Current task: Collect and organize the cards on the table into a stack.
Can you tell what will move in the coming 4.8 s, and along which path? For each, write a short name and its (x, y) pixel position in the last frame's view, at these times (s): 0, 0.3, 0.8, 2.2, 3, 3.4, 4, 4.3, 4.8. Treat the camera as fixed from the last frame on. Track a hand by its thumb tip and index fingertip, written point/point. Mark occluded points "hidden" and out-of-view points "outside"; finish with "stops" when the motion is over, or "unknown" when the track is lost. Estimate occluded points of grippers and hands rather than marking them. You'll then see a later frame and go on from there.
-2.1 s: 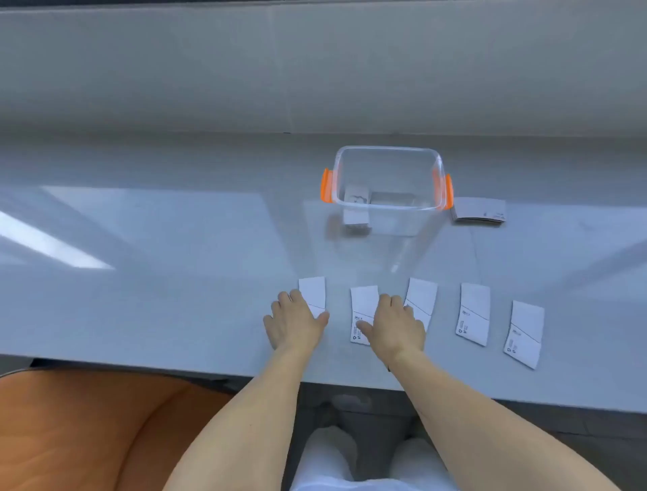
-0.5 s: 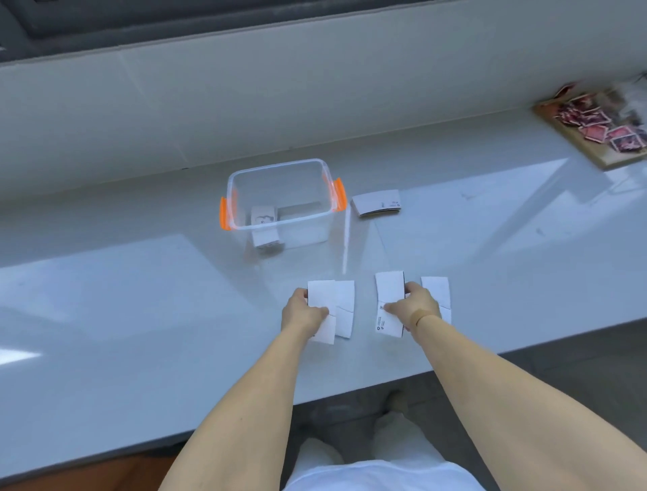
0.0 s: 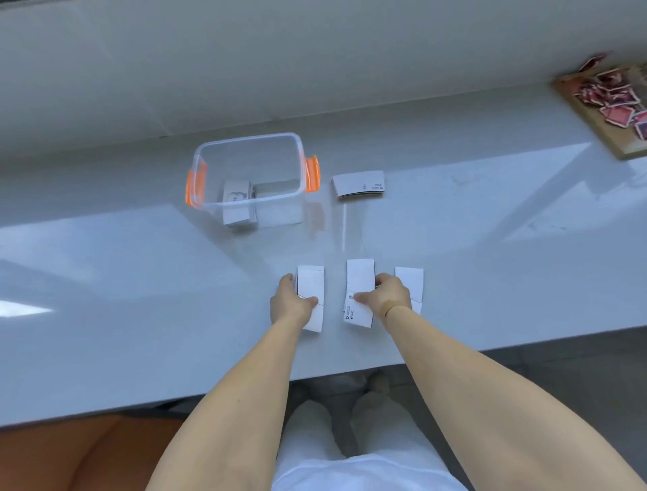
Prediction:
white card: (311, 298) (310, 298) (313, 298) (342, 283) (325, 273) (304, 282) hidden hidden hidden
white card: (359, 293) (359, 290) (358, 288) (406, 293) (375, 276) (324, 285) hidden hidden hidden
thin stack of white cards: hidden hidden hidden hidden hidden hidden (293, 270) (301, 273) (308, 291)
left hand: (313, 297)/(295, 280) (309, 297)/(299, 292) (306, 301)/(295, 287) (340, 281)/(333, 277) (317, 276)/(322, 268) (299, 289)/(313, 277) (302, 257)/(299, 249) (303, 260)/(302, 264) (303, 281)/(301, 286)
right hand: (359, 294)/(368, 289) (356, 291)/(370, 290) (350, 295)/(383, 283) (399, 298)/(420, 296) (368, 279)/(370, 262) (316, 278)/(313, 262) (301, 288)/(305, 271) (316, 285)/(319, 271) (325, 291)/(327, 283)

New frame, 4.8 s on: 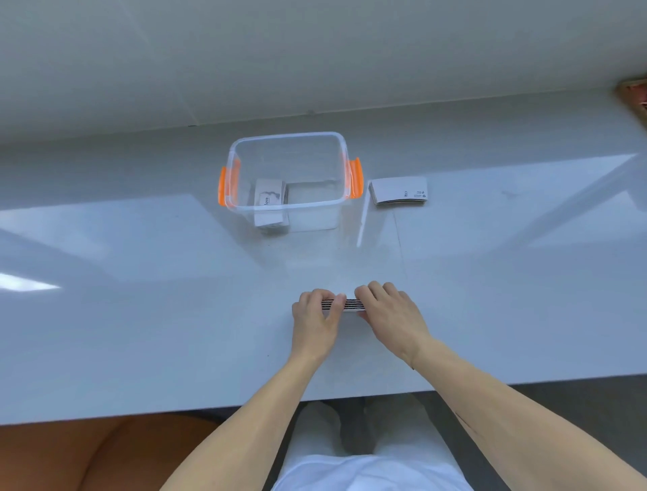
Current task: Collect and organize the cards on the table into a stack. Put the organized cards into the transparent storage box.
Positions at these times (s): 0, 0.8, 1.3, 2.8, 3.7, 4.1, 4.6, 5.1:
thin stack of white cards: (344, 305) (342, 306) (345, 304) (348, 304) (390, 275) (429, 220) (412, 193) hidden
left hand: (340, 295)/(337, 299) (320, 314)/(304, 285) (321, 309)/(315, 282) (332, 313)/(334, 291) (366, 274)/(362, 266) (406, 224)/(397, 218) (393, 196)/(379, 190) (385, 186)/(378, 182)
right hand: (363, 306)/(364, 298) (360, 312)/(366, 304) (361, 311)/(367, 303) (361, 310)/(367, 300) (409, 282)/(416, 280) (453, 220)/(456, 214) (434, 194)/(437, 192) (422, 186)/(425, 185)

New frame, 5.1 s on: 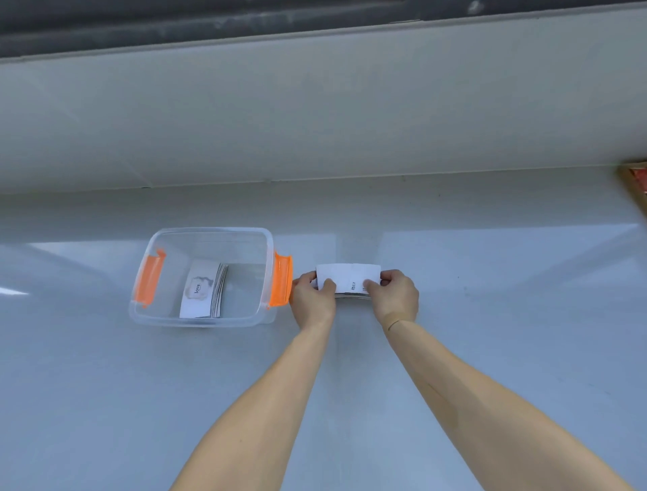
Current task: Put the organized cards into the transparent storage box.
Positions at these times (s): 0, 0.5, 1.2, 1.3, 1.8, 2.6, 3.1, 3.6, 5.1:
stack of white cards: (349, 281) (349, 282) (354, 296) (356, 306) (333, 385) (295, 423) (299, 423) (304, 425) (301, 412)
left hand: (326, 282)/(321, 274) (326, 283)/(318, 275) (332, 301)/(332, 286) (333, 313)/(331, 295) (306, 401)/(305, 376) (268, 443)/(271, 415) (272, 442)/(270, 393) (272, 469)/(277, 411) (255, 446)/(260, 381)
right hand: (369, 283)/(375, 279) (366, 287)/(373, 285) (371, 309)/(377, 294) (372, 324)/(381, 303) (356, 406)/(353, 378) (305, 446)/(311, 417) (303, 441)/(307, 417) (305, 440)/(311, 417) (306, 434)/(317, 411)

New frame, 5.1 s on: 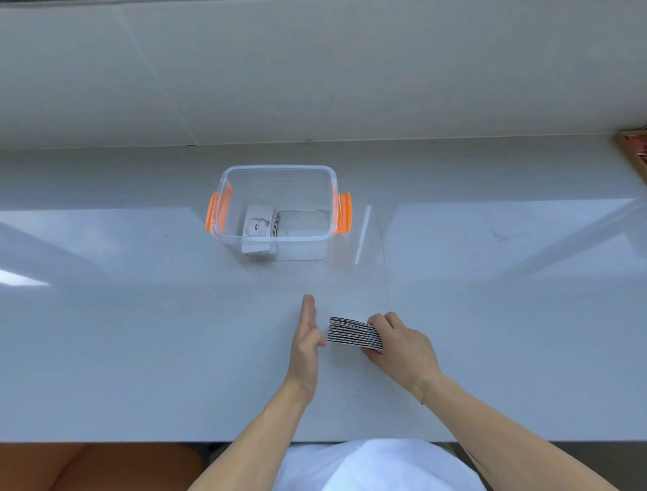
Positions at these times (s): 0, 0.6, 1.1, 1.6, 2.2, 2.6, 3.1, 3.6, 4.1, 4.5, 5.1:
stack of white cards: (356, 333) (368, 338) (372, 338) (371, 339) (350, 338) (346, 336) (326, 316) (323, 307) (279, 257) (278, 198) (305, 212)
left hand: (330, 345)/(323, 301) (356, 345)/(361, 324) (355, 347)/(360, 325) (352, 346)/(358, 325) (330, 347)/(336, 326) (324, 345)/(329, 325) (318, 318)/(315, 305) (326, 320)/(325, 310) (274, 265)/(274, 252) (273, 199)/(267, 189) (303, 215)/(301, 210)
right hand: (365, 346)/(373, 328) (371, 359)/(375, 314) (382, 377)/(402, 326) (372, 363)/(389, 313) (359, 349)/(361, 328) (354, 349)/(356, 329) (320, 335)/(327, 327) (319, 326)/(326, 325) (342, 215)/(354, 201) (327, 209)/(332, 183) (331, 214)/(333, 182)

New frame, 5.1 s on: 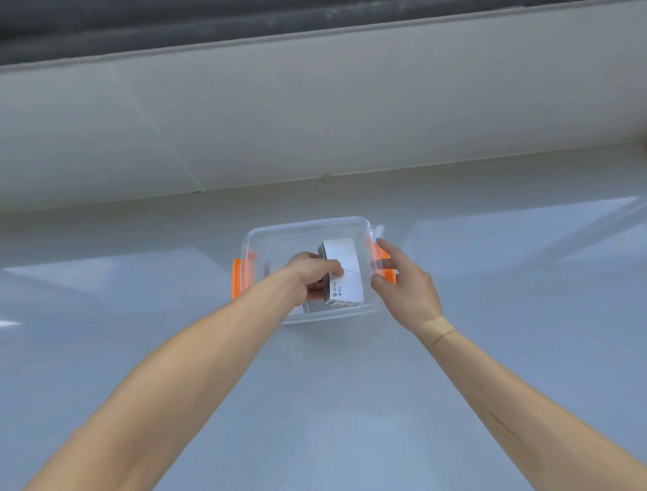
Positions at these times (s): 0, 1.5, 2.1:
left hand: (340, 276)/(336, 268) (337, 280)/(336, 279) (328, 277)/(319, 285)

